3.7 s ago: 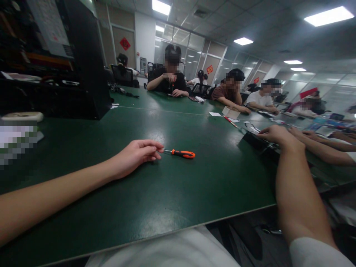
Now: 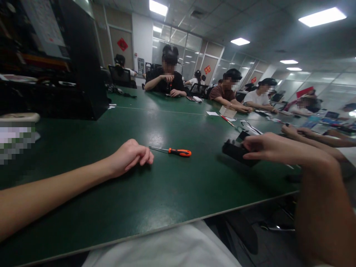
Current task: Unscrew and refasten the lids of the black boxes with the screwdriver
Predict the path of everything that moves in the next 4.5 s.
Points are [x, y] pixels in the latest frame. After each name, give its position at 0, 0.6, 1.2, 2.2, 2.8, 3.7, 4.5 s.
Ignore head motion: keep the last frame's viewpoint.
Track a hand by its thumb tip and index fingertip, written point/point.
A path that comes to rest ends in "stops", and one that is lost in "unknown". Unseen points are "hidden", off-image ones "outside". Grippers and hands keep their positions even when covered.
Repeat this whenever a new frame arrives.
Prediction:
orange and black screwdriver: [179, 152] [179, 152] [188, 121] [194, 126] [193, 129] [186, 128] [182, 135]
left hand: [152, 152]/[139, 165] [162, 155]/[168, 155] [168, 173]/[174, 158] [168, 173]/[176, 157] [168, 173]/[176, 158] [168, 176]/[174, 157] [167, 176]/[174, 158]

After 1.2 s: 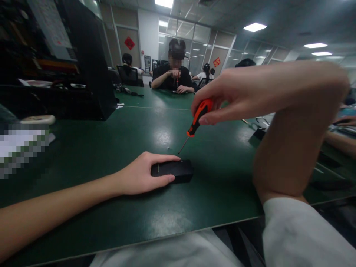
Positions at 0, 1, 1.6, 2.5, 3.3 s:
orange and black screwdriver: [196, 121] [203, 126] [202, 130] [194, 130] [190, 140]
right hand: [198, 124]/[195, 118] [213, 124]/[202, 116] [201, 128]/[194, 122] [193, 138]/[184, 127] [193, 146]/[187, 146]

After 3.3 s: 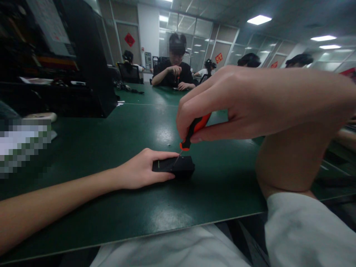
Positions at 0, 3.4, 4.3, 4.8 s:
orange and black screwdriver: [190, 133] [215, 182] [195, 174] [190, 169]
black box with green circuit board: [175, 174] [167, 182] stops
flat black box lid: [173, 164] [165, 169] stops
left hand: [175, 176]/[182, 156] [170, 180]/[172, 165] [171, 179]/[173, 163] [171, 178]/[173, 161]
right hand: [192, 139]/[187, 140] [220, 188]/[204, 182] [194, 176]/[189, 170] [192, 165]/[182, 158]

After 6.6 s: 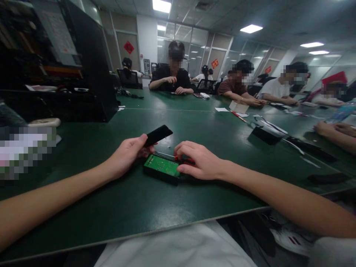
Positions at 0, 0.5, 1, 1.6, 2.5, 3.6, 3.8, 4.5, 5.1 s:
black box with green circuit board: [162, 170] [177, 173] [300, 149] [295, 162] [295, 162] [295, 162] [295, 162] [294, 160] [297, 163]
flat black box lid: [156, 136] [161, 148] [167, 159] [170, 166] hidden hidden hidden [295, 149] [298, 152]
left hand: [150, 136]/[155, 146] [159, 147]/[162, 159] [163, 155]/[161, 169] [165, 162]/[171, 162] [167, 177]/[175, 166] [166, 177]/[173, 178] [166, 176]/[173, 178] [165, 177]/[170, 183] [163, 178]/[166, 187]
right hand: [176, 171]/[178, 161] [183, 178]/[178, 159] [291, 149]/[299, 148] [224, 140]/[216, 140] unknown

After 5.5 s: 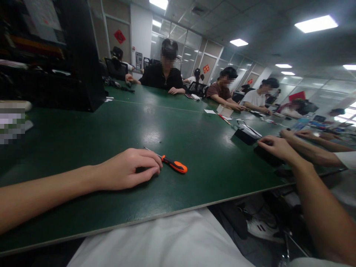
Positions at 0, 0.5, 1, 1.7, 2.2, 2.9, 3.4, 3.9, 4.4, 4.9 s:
orange and black screwdriver: [174, 164] [174, 164] [172, 165] [169, 128] [201, 117] [184, 119] [184, 123] [182, 122] [178, 121] [179, 116]
flat black box lid: [246, 133] [246, 133] [218, 130] [160, 158] stops
black plastic box: [244, 138] [244, 138] [217, 135] [159, 167] stops
left hand: [155, 170]/[160, 176] [154, 163]/[165, 156] [154, 160]/[156, 163] [145, 139]/[149, 139] [152, 164]/[160, 152] [148, 167]/[161, 153] [150, 165]/[160, 152] [156, 163]/[162, 153] stops
right hand: [258, 144]/[259, 144] [252, 136]/[259, 137] [219, 135]/[228, 134] [168, 139]/[163, 130] [196, 120]/[193, 115] [181, 128]/[176, 119] [179, 129]/[174, 127] [178, 129]/[174, 124] [172, 130]/[168, 134] [165, 127]/[155, 133]

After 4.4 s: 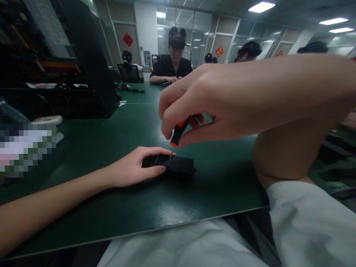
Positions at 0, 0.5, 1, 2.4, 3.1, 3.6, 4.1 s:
orange and black screwdriver: [179, 129] [169, 131] [172, 128] [189, 120] [186, 123] [185, 126] [182, 125]
flat black box lid: [171, 163] [171, 163] [172, 163] [165, 166] stops
black plastic box: [171, 174] [171, 175] [173, 175] [170, 182] stops
left hand: [169, 168]/[175, 155] [169, 168]/[176, 156] [176, 170]/[179, 159] [171, 177]/[178, 164] stops
right hand: [180, 134]/[176, 138] [169, 133]/[160, 139] [168, 129]/[164, 136] [189, 125]/[179, 123] [181, 129]/[174, 128] [182, 132]/[176, 133] [182, 130]/[171, 130]

